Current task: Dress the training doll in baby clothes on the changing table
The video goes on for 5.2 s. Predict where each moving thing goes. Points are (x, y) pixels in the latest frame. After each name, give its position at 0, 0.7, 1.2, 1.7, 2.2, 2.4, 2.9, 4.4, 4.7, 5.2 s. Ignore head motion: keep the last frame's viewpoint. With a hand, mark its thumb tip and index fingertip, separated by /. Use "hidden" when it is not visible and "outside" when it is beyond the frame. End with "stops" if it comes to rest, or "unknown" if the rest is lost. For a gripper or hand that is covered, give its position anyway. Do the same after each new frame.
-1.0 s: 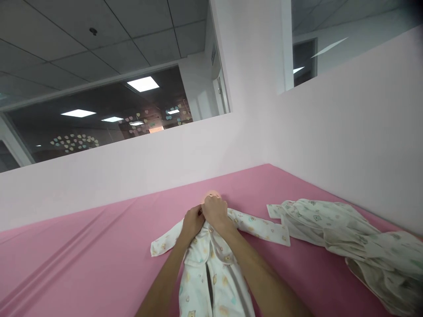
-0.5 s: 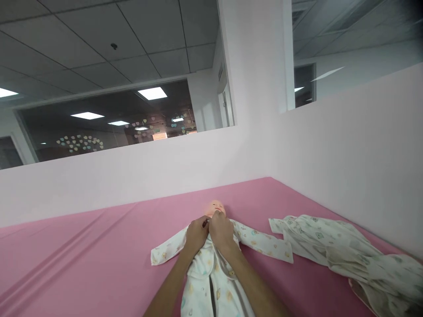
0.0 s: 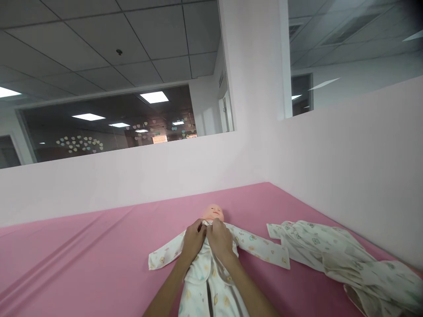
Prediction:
left hand: (206, 225)/(210, 229) (207, 239)/(211, 239) (211, 241)/(216, 234) (210, 241)/(217, 234) (209, 240)/(214, 236) (208, 239)/(215, 238) (208, 238)/(215, 237) (212, 244)/(218, 241) (210, 245)/(216, 248) (204, 232)/(206, 236)
right hand: (214, 226)/(212, 228) (220, 236)/(216, 235) (223, 236)/(219, 236) (223, 233)/(220, 239) (217, 237)/(215, 242) (217, 237)/(215, 241) (218, 237)/(216, 242) (221, 244)/(217, 239) stops

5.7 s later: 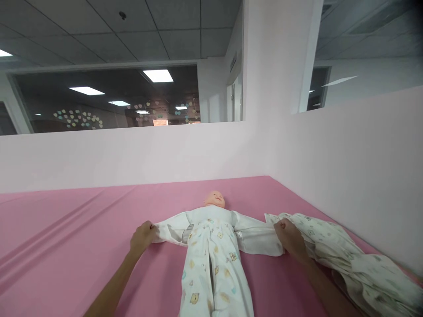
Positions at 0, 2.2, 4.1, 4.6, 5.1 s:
baby shirt with yellow animal print: (215, 231) (201, 239) (215, 234) (216, 237) (218, 237)
baby training doll: (212, 233) (209, 231) (212, 224) (210, 227) (211, 229)
left hand: (152, 227)/(153, 230) (164, 218)/(168, 219) (247, 227)/(250, 230) (247, 220)/(253, 223) (257, 231)/(259, 229)
right hand: (277, 225)/(278, 229) (192, 222)/(188, 208) (257, 225)/(263, 229) (253, 222)/(259, 226) (266, 226)/(264, 225)

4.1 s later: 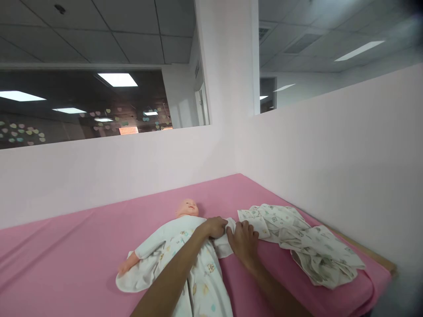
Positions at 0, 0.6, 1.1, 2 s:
left hand: (223, 233)/(226, 235) (222, 225)/(229, 227) (232, 235)/(234, 232) (236, 229)/(233, 223)
right hand: (231, 228)/(237, 231) (227, 226)/(234, 229) (240, 227)/(239, 227) (243, 223)/(243, 222)

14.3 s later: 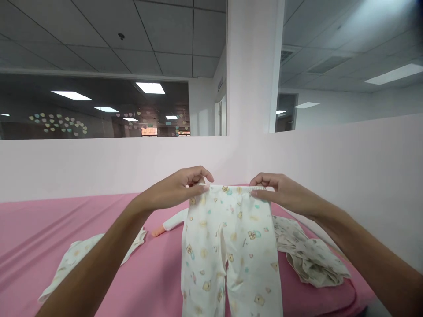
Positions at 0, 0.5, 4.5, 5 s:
baby pants with yellow animal print: (229, 247) (237, 240) hidden hidden
left hand: (210, 185)/(213, 184) (224, 162)/(225, 157) unknown
right hand: (251, 193)/(251, 194) (238, 171)/(237, 166) (271, 281)/(269, 261) (292, 248)/(300, 248)

